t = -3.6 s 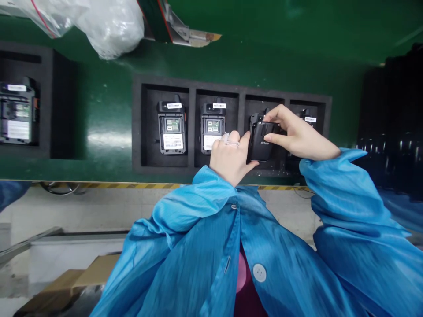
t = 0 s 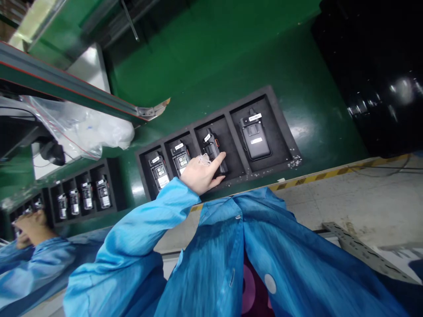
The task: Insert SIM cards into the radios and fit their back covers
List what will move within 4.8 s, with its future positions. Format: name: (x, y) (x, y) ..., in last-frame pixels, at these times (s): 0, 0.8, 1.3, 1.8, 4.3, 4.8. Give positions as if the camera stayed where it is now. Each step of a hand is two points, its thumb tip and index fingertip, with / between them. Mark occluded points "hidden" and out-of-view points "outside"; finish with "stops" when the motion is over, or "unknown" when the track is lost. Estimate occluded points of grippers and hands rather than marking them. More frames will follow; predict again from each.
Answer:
black radio back cover: hidden hidden (175, 170) (181, 167) (185, 167) (185, 167)
bunch of white gaskets: (202, 159) (156, 174) (164, 178) (167, 176) (145, 190) (135, 201)
left hand: (222, 174)/(221, 152) (185, 178)/(178, 164) (187, 183)/(177, 170) (188, 182)/(177, 170) (170, 184)/(162, 171) (158, 192)/(146, 185)

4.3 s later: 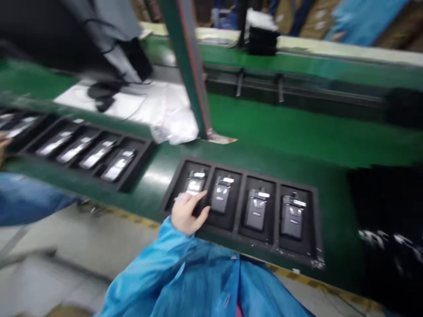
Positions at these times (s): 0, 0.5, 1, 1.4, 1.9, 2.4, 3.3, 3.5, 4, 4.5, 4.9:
black radio back cover: (256, 210) (256, 210) (256, 210) (256, 210) (256, 210) (256, 210) (256, 210) (256, 210) (294, 175) (301, 139) (306, 129)
black radio back cover: (220, 196) (220, 196) (220, 196) (220, 196) (220, 196) (220, 196) (220, 196) (220, 196) (260, 165) (272, 133) (280, 122)
black radio back cover: hidden hidden (217, 179) (205, 188) (206, 188) (203, 191) (196, 185) (196, 185) (231, 159) (246, 128) (256, 117)
black two-way radio: (256, 207) (256, 207) (256, 207) (256, 207) (256, 207) (256, 207) (256, 207) (256, 207) (295, 173) (302, 138) (306, 128)
black four-slot foam tray: (240, 207) (240, 207) (240, 207) (240, 207) (240, 207) (240, 207) (235, 208) (240, 208) (273, 172) (278, 139) (286, 128)
bunch of white gaskets: (181, 198) (156, 198) (167, 193) (169, 194) (169, 194) (170, 195) (156, 185) (166, 180) (190, 167) (213, 154) (214, 152)
left hand: (205, 207)/(206, 192) (184, 206)/(178, 191) (189, 210)/(183, 191) (189, 209)/(183, 193) (190, 209)/(183, 193) (190, 211)/(183, 187) (173, 193)/(169, 191) (179, 191)/(169, 194) (216, 166)/(209, 166) (226, 157)/(223, 154) (226, 156)/(225, 156)

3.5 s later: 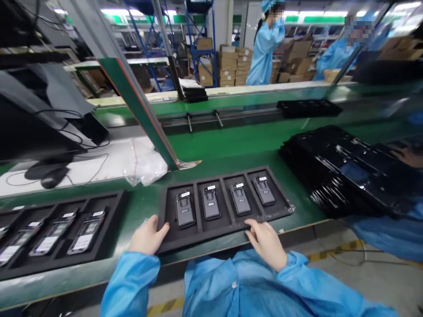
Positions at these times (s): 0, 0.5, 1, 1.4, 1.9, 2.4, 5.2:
black radio back cover: (240, 201) (249, 164) (243, 141) (243, 134) (248, 132) (248, 132) hidden
black radio back cover: (211, 204) (227, 168) (225, 144) (226, 136) (231, 134) (231, 134) hidden
black radio back cover: (184, 211) (205, 176) (206, 148) (210, 138) (216, 136) (216, 136) hidden
black two-way radio: (239, 199) (249, 162) (243, 140) (243, 133) (248, 131) (248, 131) hidden
black four-slot foam tray: (224, 205) (236, 169) (230, 148) (231, 139) (271, 136) stops
bunch of white gaskets: (152, 216) (172, 194) (188, 176) (188, 174) (199, 175) (199, 177) hidden
left hand: (168, 220)/(160, 227) (194, 184)/(189, 188) (199, 174)/(196, 173) (199, 173)/(198, 174) (210, 180)/(209, 181) (210, 182)/(211, 184) unknown
right hand: (251, 228)/(246, 221) (251, 186)/(255, 178) (240, 156)/(245, 152) (238, 146)/(244, 143) (301, 157)/(316, 146) (319, 160)/(332, 154) unknown

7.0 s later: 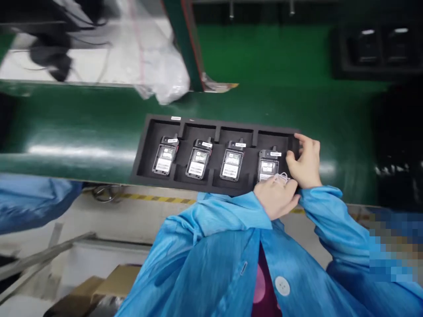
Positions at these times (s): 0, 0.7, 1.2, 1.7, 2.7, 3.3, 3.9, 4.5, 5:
black foam tray labeled 0895: (217, 157) (241, 153) stops
bunch of white gaskets: (281, 179) (278, 175) (290, 177) (290, 174) (284, 166) (291, 168) (277, 162) (279, 168) (278, 168)
thin white rectangular gasket: hidden hidden hidden hidden (308, 170) (348, 164) (308, 170) (298, 169) (299, 168)
left hand: (295, 196)/(289, 188) (281, 188)/(286, 173) (293, 186)/(306, 174) (290, 175)/(298, 171) (292, 161)/(293, 158) (289, 161)/(294, 159) (292, 164)/(296, 164) (285, 182)/(297, 174) (284, 182)/(295, 172)
right hand: (290, 154)/(296, 134) (285, 176)/(285, 175) (293, 184)/(290, 181) (303, 182)/(304, 181) (321, 171)/(325, 175) (359, 160)/(357, 162) (315, 170)/(317, 172) (306, 165)/(307, 166) (314, 173)/(311, 167)

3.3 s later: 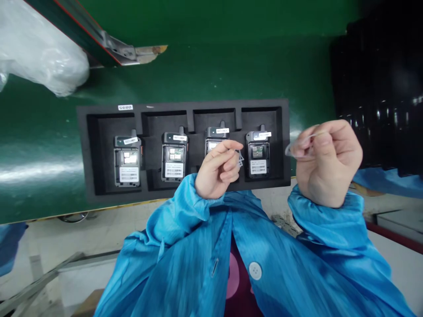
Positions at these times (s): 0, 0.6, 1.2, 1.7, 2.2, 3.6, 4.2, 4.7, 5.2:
bunch of white gaskets: (239, 160) (222, 155) (237, 155) (236, 155) (237, 148) (220, 144) (201, 182) (188, 185) (181, 177)
thin white rectangular gasket: (297, 145) (263, 154) (258, 151) (258, 151) (259, 150) (258, 151) hidden hidden hidden
left hand: (236, 151)/(240, 148) (240, 155)/(244, 153) (245, 171)/(257, 158) (244, 170)/(255, 156) (250, 166)/(253, 147) (242, 169)/(249, 150) (203, 209)/(216, 170) (195, 208)/(207, 168) (190, 172)/(200, 158)
right hand: (309, 138)/(307, 141) (270, 153)/(272, 154) (265, 145)/(267, 146) (273, 154)/(270, 148) (271, 163)/(265, 149) (267, 162)/(265, 147) (222, 174)/(219, 166) (200, 181)/(207, 176) (206, 189)/(206, 186)

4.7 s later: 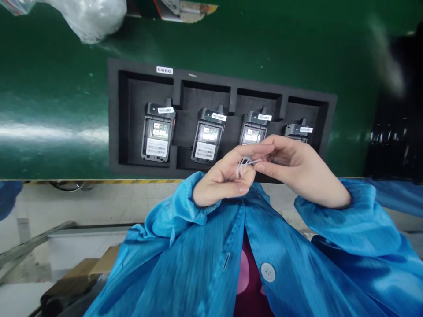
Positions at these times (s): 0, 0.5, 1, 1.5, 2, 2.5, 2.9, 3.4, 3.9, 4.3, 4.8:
bunch of white gaskets: (245, 166) (229, 156) (196, 128) (225, 139) (225, 139) (231, 126) (234, 128) (230, 134) (192, 146) (190, 154) (199, 164)
thin white rectangular gasket: (255, 162) (246, 168) (250, 144) (252, 135) (253, 135) (252, 134) (253, 134) (253, 134) (253, 135) (252, 135) (241, 137)
left hand: (254, 190)/(271, 150) (243, 152)/(253, 140) (231, 154)/(240, 153) (230, 156)/(247, 142) (231, 155)/(248, 139) (239, 148)/(250, 127) (238, 147)/(249, 128) (236, 155)/(249, 142) (204, 183)/(216, 184) (193, 191)/(202, 194) (182, 205)/(186, 205)
right hand: (253, 164)/(255, 160) (257, 173)/(259, 170) (259, 142)/(259, 143) (262, 131)/(262, 133) (269, 139)/(266, 129) (266, 150)/(262, 132) (268, 151)/(262, 134) (268, 155)/(261, 139) (256, 148)/(249, 132) (261, 146)/(249, 130) (249, 148)/(244, 141)

